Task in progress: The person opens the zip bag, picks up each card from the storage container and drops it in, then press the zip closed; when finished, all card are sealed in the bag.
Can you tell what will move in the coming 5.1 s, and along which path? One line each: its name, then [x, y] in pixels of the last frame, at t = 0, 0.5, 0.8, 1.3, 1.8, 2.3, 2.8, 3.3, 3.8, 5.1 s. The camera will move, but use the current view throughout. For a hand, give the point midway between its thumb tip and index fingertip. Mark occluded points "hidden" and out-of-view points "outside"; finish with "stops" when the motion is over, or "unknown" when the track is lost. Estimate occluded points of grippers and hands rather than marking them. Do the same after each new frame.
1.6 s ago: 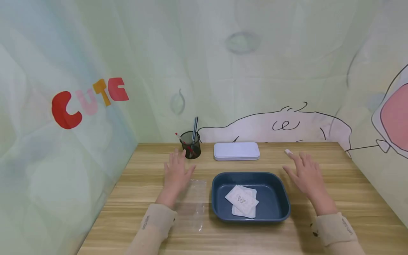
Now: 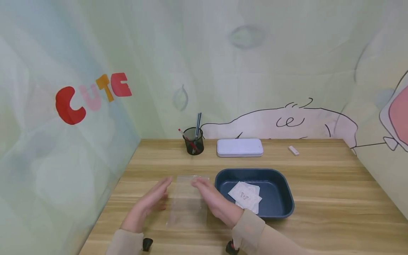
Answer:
clear plastic zip bag: [189, 200] [184, 202] [181, 203] [174, 206] [173, 203] [188, 188] [211, 181] [220, 178] [227, 159] [225, 168]
left hand: [162, 178] [158, 183] [158, 184] [156, 189] [156, 187] [166, 172] [194, 164] [211, 162] [227, 167] [229, 178]
right hand: [186, 181] [189, 181] [186, 186] [182, 192] [181, 182] [199, 170] [228, 177] [232, 182] [239, 168] [232, 181]

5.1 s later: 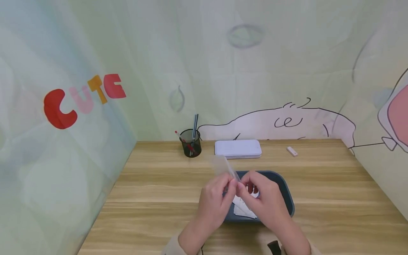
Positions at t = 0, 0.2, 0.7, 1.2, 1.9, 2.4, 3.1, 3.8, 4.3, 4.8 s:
clear plastic zip bag: [224, 173] [221, 174] [234, 185] [236, 176] [224, 170] [216, 183] [215, 183] [194, 183] [187, 189] [186, 192]
left hand: [228, 183] [229, 184] [227, 183] [225, 185] [241, 192] [231, 188] [227, 186] [203, 182] [197, 186] [197, 188]
right hand: [232, 185] [230, 186] [230, 185] [236, 175] [236, 184] [224, 190] [221, 192] [241, 191] [247, 203] [246, 193]

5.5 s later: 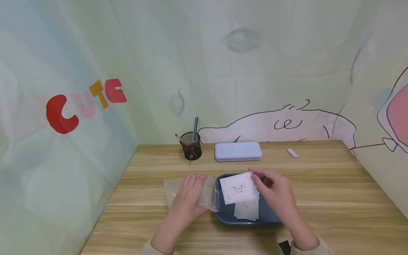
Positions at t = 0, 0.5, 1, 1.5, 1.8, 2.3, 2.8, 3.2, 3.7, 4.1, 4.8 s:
white butterfly card: [238, 188] [225, 190] [217, 193] [213, 196] hidden hidden hidden hidden hidden hidden hidden
white butterfly card: [246, 208] [246, 208] [246, 208] [246, 208] [246, 208] [246, 208] [246, 204] [248, 204] [250, 204] [251, 188] [232, 181]
left hand: [202, 191] [207, 190] [210, 191] [211, 190] [205, 190] [201, 190] [202, 191] [201, 192] [202, 191] stops
right hand: [243, 173] [231, 173] [218, 179] [210, 187] [229, 181] [238, 199] [238, 198] [242, 194] [246, 189] [248, 179] [239, 174]

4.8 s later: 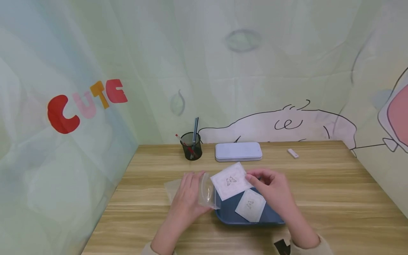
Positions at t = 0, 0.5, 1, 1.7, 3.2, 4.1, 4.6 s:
white butterfly card: [231, 181] [220, 185] [215, 190] hidden hidden hidden hidden
white butterfly card: [251, 205] [251, 205] [251, 205] [251, 205] [248, 199] [253, 196] [244, 177]
right hand: [239, 174] [227, 178] [214, 187] [224, 184] [248, 188] [251, 183] [250, 173]

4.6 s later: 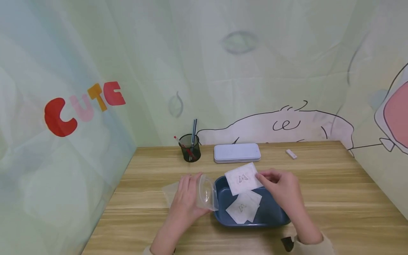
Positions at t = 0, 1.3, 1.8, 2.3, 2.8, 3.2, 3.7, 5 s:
white butterfly card: [243, 178] [215, 191] [209, 195] hidden hidden hidden hidden hidden
white butterfly card: [242, 208] [242, 208] [242, 208] [242, 208] [242, 208] [242, 208] [242, 208] [239, 197]
right hand: [249, 174] [221, 187] [208, 194] [217, 187] [241, 194] [244, 202] [246, 207] [248, 193]

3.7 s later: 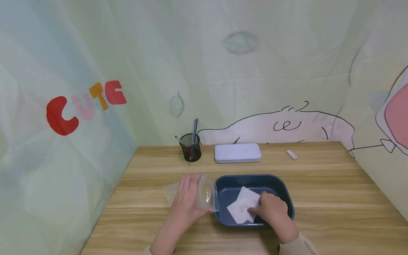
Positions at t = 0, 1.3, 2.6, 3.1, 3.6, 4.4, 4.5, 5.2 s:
white butterfly card: [243, 208] [240, 196] [240, 178] [228, 184] [220, 190] [214, 192] [210, 193] hidden
right hand: [246, 207] [249, 193] [250, 182] [238, 187] [229, 190] [213, 197] [213, 197] [240, 198]

